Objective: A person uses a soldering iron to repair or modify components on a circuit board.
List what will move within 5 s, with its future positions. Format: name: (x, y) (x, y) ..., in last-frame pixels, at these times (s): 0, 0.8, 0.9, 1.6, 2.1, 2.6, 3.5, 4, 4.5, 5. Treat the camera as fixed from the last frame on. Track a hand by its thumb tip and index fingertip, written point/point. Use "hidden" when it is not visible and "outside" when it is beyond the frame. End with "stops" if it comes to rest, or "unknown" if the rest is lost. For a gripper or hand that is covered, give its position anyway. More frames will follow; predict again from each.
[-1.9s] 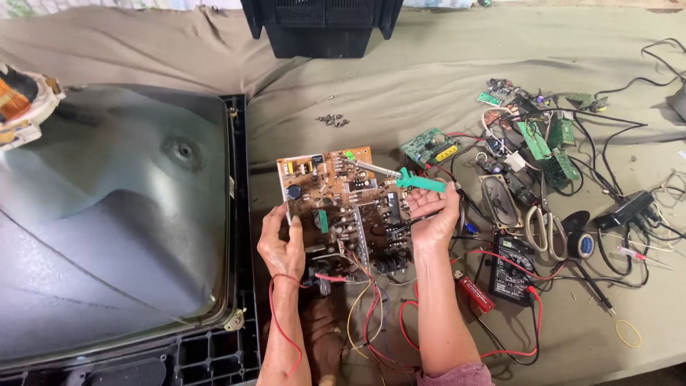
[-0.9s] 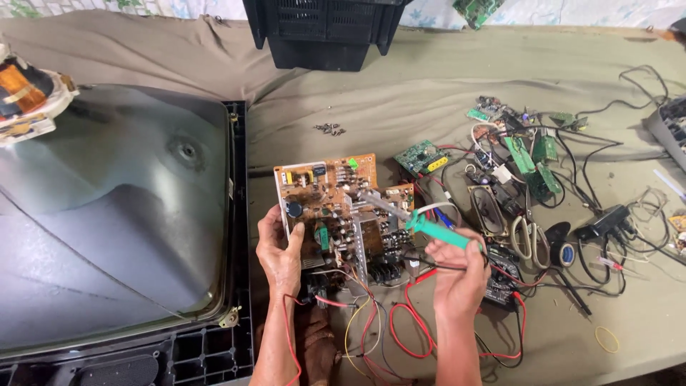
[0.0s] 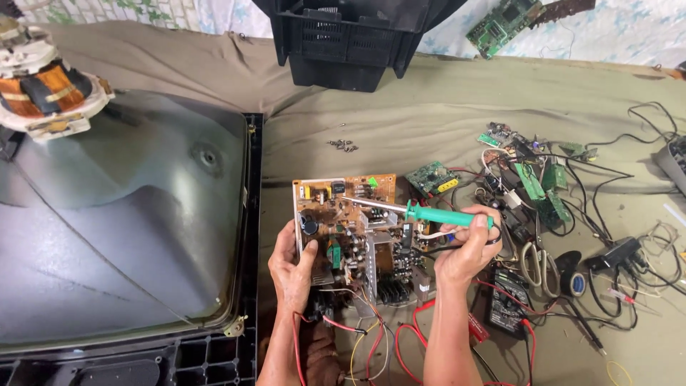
green-handled soldering iron: (416, 212) (408, 210) (408, 210) (406, 213) (406, 214) (407, 212) (405, 213) (406, 214) (426, 208) (432, 207)
left hand: (317, 243)/(302, 219) (317, 244)/(302, 219) (316, 244)/(302, 220) (316, 244)/(302, 220) (315, 243)/(301, 219) (316, 244)/(302, 219) (316, 244)/(302, 220) (316, 244)/(302, 220) (306, 233)/(294, 218) (299, 232)/(292, 227)
right hand: (481, 217)/(468, 212) (469, 218)/(454, 212) (468, 217)/(453, 211) (466, 221)/(455, 217) (465, 221)/(454, 217) (468, 223)/(457, 217) (464, 222)/(453, 218) (466, 222)/(455, 217) (487, 216)/(472, 212) (483, 210)/(472, 207)

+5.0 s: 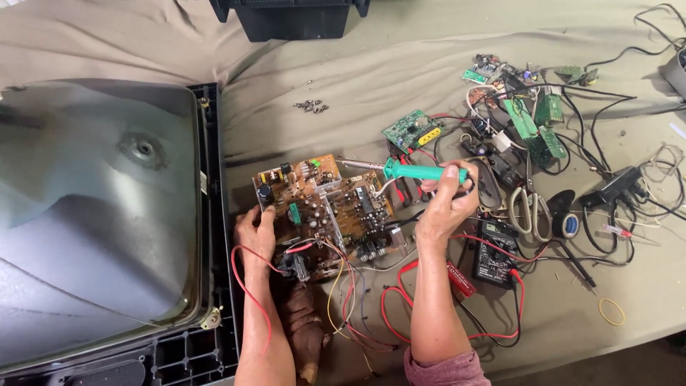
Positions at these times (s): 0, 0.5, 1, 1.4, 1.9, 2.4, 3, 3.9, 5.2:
green-handled soldering iron: (399, 170) (393, 183) (384, 186) (387, 185) (387, 185) (392, 198) (389, 198) (388, 199) (384, 200)
right hand: (453, 167)/(443, 165) (440, 160)/(433, 170) (423, 162)/(418, 179) (425, 161)/(420, 178) (425, 162)/(418, 179) (435, 183)/(427, 191) (430, 185)/(422, 189) (428, 186)/(423, 190) (423, 186)/(416, 191)

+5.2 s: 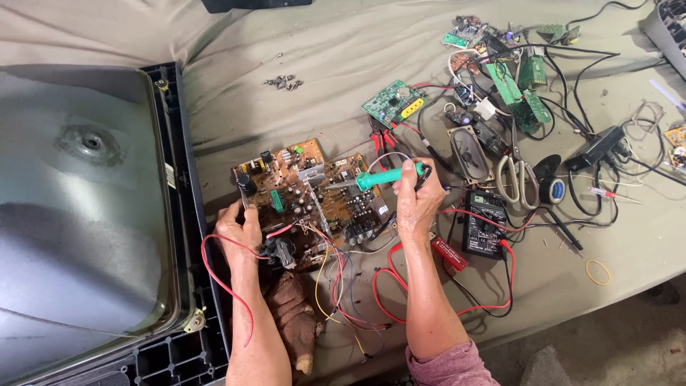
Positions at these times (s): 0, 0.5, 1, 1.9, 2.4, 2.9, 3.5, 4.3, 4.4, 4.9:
green-handled soldering iron: (370, 180) (370, 181) (369, 179) (371, 182) (379, 184) (370, 185) (368, 184) (401, 205) (409, 215) (421, 250)
left hand: (250, 208)/(248, 200) (250, 208)/(247, 201) (251, 208)/(247, 200) (250, 207)/(247, 200) (250, 207)/(247, 200) (249, 207)/(247, 201) (249, 208)/(246, 201) (244, 208)/(241, 202) (232, 209)/(233, 205) (209, 277)/(225, 255)
right hand: (411, 162)/(404, 168) (410, 163)/(404, 169) (407, 164)/(402, 168) (410, 164)/(404, 168) (420, 168)/(414, 173) (408, 171)/(404, 175) (402, 171)/(402, 172) (445, 191)/(437, 192) (457, 200)/(446, 203) (476, 253)/(460, 244)

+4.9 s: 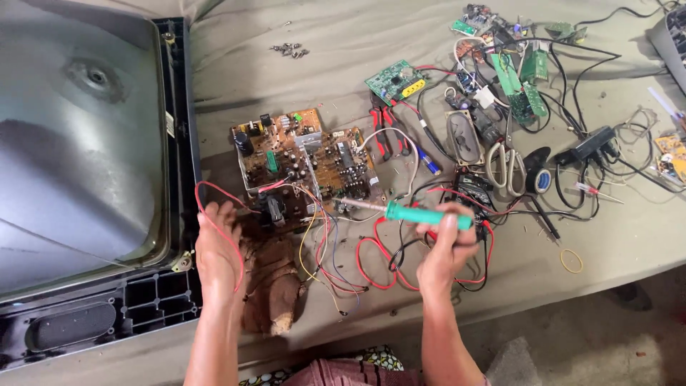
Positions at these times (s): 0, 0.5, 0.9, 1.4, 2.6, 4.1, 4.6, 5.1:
green-handled soldering iron: (401, 212) (369, 238) (372, 234) (379, 231) stops
left hand: (197, 219)/(215, 205) (271, 326)/(271, 297) (292, 245)/(263, 219) (284, 230)/(227, 206) (288, 246)/(303, 232) stops
right hand: (450, 217)/(438, 210) (390, 265)/(394, 248) (404, 249)/(401, 239) (422, 237)/(412, 230) (421, 231)/(408, 227) (413, 231)/(404, 225) (420, 233)/(409, 228) (419, 232)/(408, 227)

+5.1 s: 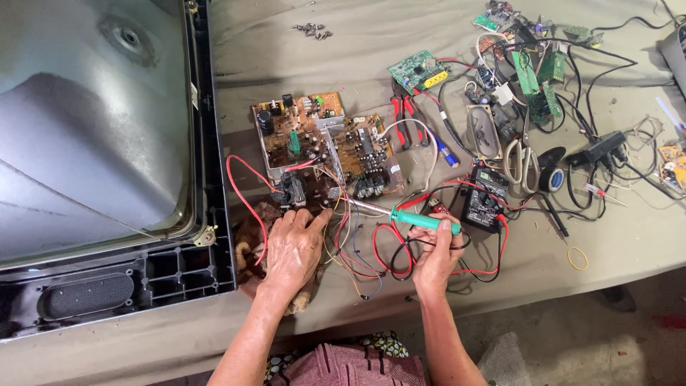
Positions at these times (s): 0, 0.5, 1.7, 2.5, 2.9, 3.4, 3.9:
right hand: (446, 222)/(434, 217) (444, 222)/(431, 215) (445, 224)/(434, 217) (448, 224)/(435, 217) (449, 223)/(436, 218) (450, 223)/(437, 218) (459, 228)/(443, 219)

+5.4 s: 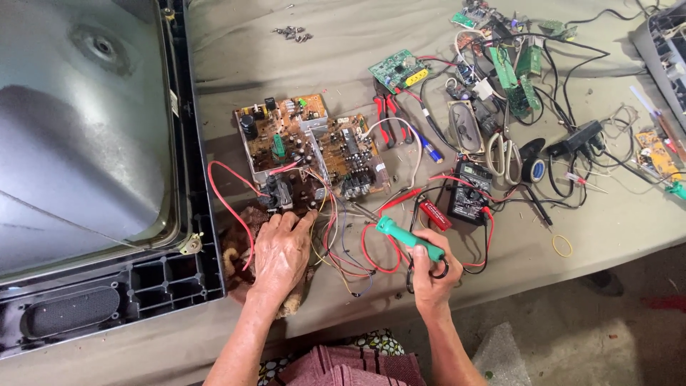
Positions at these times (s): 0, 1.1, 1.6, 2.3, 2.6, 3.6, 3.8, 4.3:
green-handled soldering iron: (390, 228) (400, 231) (396, 230) (408, 230) (406, 224) stops
right hand: (420, 245)/(416, 238) (433, 253)/(429, 244) (430, 252)/(426, 243) (448, 255)/(440, 241) (446, 245)/(438, 237) stops

